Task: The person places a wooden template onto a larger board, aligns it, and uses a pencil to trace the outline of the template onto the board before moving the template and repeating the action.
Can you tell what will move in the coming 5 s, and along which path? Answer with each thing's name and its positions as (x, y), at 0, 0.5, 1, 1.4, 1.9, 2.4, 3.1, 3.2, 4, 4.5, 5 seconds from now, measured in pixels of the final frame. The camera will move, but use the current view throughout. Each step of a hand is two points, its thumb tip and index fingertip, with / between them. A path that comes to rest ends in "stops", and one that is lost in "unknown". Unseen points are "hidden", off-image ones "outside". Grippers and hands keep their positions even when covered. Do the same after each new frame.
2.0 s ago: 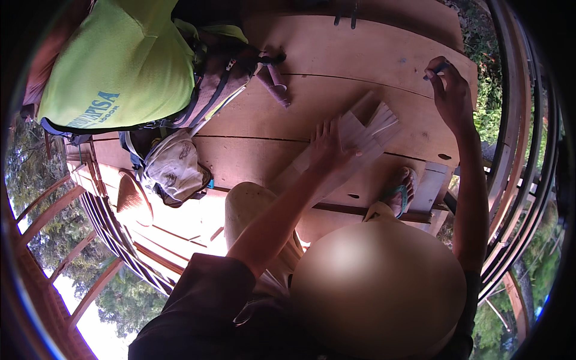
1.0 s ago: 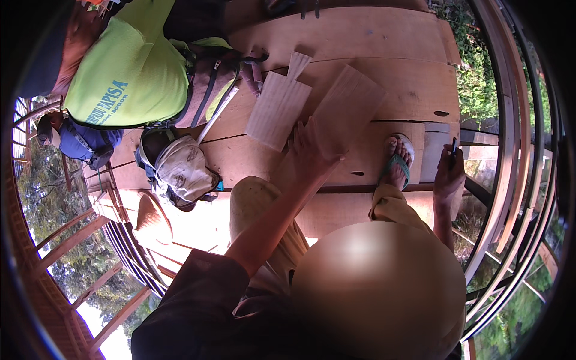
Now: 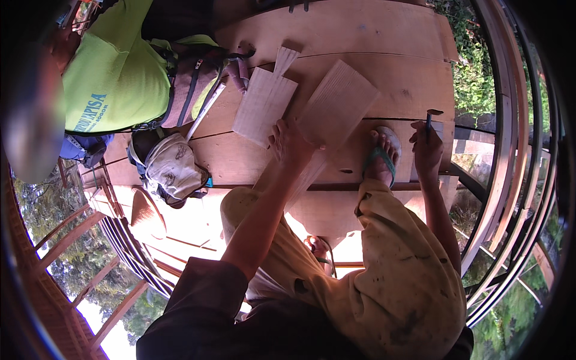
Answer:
long wooden board: (320, 130) (318, 130) (346, 102) (341, 101) (338, 87) (346, 87) stops
blue pencil: (428, 126) (429, 121) (454, 141) (453, 157) (458, 166) (453, 171) (417, 140) (395, 120) (367, 137) (411, 111) (405, 109)
left hand: (321, 147)/(292, 117) (323, 133)/(299, 111) (351, 78)/(319, 48) (358, 122)/(338, 76) (369, 83)/(339, 42) (330, 57)/(312, 41) (323, 71)/(313, 68) (322, 71)/(312, 68) (290, 113)/(281, 103) (300, 65)/(288, 43) (380, 98)/(386, 69)
right hand: (421, 123)/(413, 127) (429, 106)/(418, 115) (455, 128)/(440, 132) (458, 145)/(445, 145) (461, 156)/(451, 154) (455, 160)/(445, 159) (411, 132)/(403, 128) (390, 116)/(382, 113) (364, 136)/(357, 140) (402, 106)/(401, 112) (397, 99)/(392, 102)

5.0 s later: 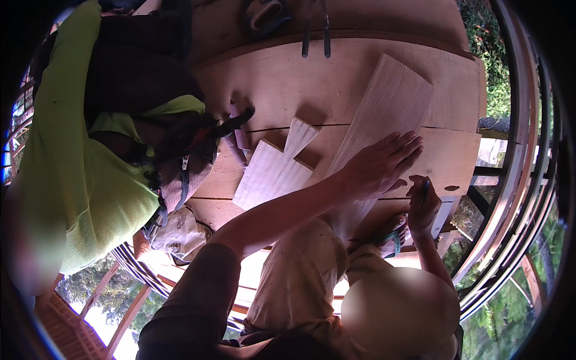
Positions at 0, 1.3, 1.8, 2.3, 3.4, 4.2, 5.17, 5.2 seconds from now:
paddle-shaped wooden template: (275, 173) (275, 173) (285, 176) (363, 159) (378, 140) stops
blue pencil: (424, 191) (432, 199) (417, 200) (399, 186) (398, 178) (399, 182) (403, 165) (403, 166)
left hand: (402, 181)/(415, 147) (295, 200)/(254, 159) (277, 215)/(281, 155) (324, 148)/(341, 141) (352, 143)/(341, 119) (351, 148)/(340, 124) (356, 136)/(349, 113) (357, 136)/(350, 113)
right hand: (418, 179)/(412, 178) (428, 189)/(418, 182) (413, 187)/(401, 180) (386, 187)/(385, 179) (393, 177)/(398, 163) (393, 182)/(398, 167) (396, 166)/(402, 153) (396, 166)/(402, 154)

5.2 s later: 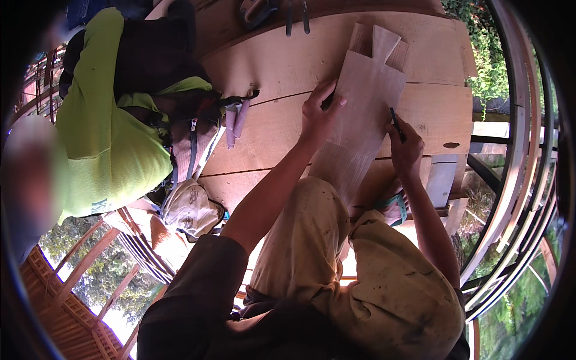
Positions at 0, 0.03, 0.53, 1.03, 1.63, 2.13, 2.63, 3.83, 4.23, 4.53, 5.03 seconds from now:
paddle-shaped wooden template: (369, 97) (369, 98) (366, 102) (367, 107) (366, 109) (365, 108) (369, 100) (374, 95) stops
blue pencil: (397, 124) (397, 125) (393, 134) (392, 143) (391, 143) (392, 140) (394, 138) (382, 26) (364, 41) (368, 45) (368, 48)
left hand: (345, 98)/(337, 80) (346, 98)/(338, 80) (342, 105)/(333, 88) (341, 115)/(332, 97) (339, 116)/(331, 100) (341, 113)/(332, 96) (352, 98)/(333, 91) (356, 97)/(336, 88) stops
right hand: (390, 125)/(395, 114) (390, 125)/(395, 114) (389, 134)/(392, 120) (388, 144)/(391, 130) (388, 143)/(390, 129) (389, 141)/(391, 128) (390, 140)/(392, 125) (372, 30)/(374, 29) (354, 42)/(360, 43) (358, 46)/(362, 46) (360, 50)/(364, 49)

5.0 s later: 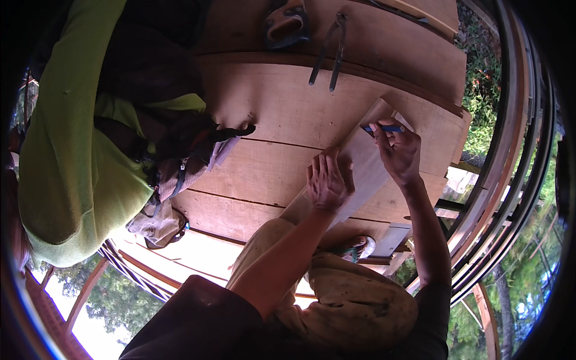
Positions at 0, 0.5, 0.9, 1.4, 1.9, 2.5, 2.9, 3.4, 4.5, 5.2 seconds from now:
blue pencil: (383, 129) (380, 130) (387, 121) (381, 119) (418, 90) (418, 161) (410, 156) (409, 155) (399, 161) (423, 196)
right hand: (375, 128)/(378, 127) (374, 130)/(381, 130) (375, 124)/(381, 125) (372, 123)/(384, 124) (402, 87)/(409, 89) (412, 151)/(411, 154) (402, 152)/(404, 152) (404, 155)/(404, 155) (395, 159)/(399, 150) (427, 186)/(424, 188)

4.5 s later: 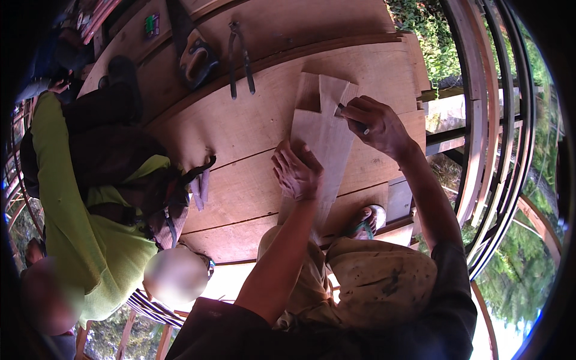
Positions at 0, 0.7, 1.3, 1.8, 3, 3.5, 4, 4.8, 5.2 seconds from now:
paddle-shaped wooden template: (324, 140) (322, 139) (257, 158) (233, 191) stops
blue pencil: (355, 120) (402, 140) (427, 181) (412, 184) (399, 179) (362, 190) (312, 198) (278, 203) (254, 239)
left hand: (305, 142)/(287, 138) (309, 139)/(289, 131) (229, 156)/(217, 151) (261, 184)/(239, 170) (241, 171)/(211, 171) (248, 170)/(213, 171) (252, 170)/(214, 170) (265, 224)/(233, 214) (249, 238)/(251, 229)
right hand: (350, 120)/(347, 110) (400, 129)/(399, 131) (417, 172)/(414, 172) (410, 180)/(408, 178) (395, 180)/(397, 180) (361, 193)/(362, 188) (314, 206)/(308, 198) (277, 207)/(275, 196) (266, 252)/(257, 238)

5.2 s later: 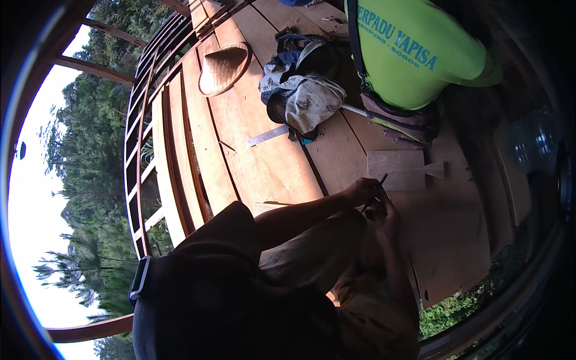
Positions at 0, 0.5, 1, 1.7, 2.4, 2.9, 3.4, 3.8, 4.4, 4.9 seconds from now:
long wooden board: (409, 216) (409, 216) (409, 216) (394, 229) (412, 222) (418, 220) (472, 212) (487, 220) (454, 261) (456, 264)
left hand: (378, 187)/(377, 186) (279, 107)/(280, 108) (288, 103)/(274, 98) (396, 234)/(398, 206) (404, 229)/(405, 206) (414, 219)/(415, 198) (458, 219)/(452, 201) (479, 225)/(474, 210) (465, 258)/(462, 248) (468, 261)/(466, 252)
right hand: (373, 204)/(377, 194) (411, 244)/(412, 238) (443, 261)/(448, 258) (455, 254)/(465, 256) (478, 293)/(484, 276) (511, 221)/(507, 214) (552, 205)/(552, 193) unknown

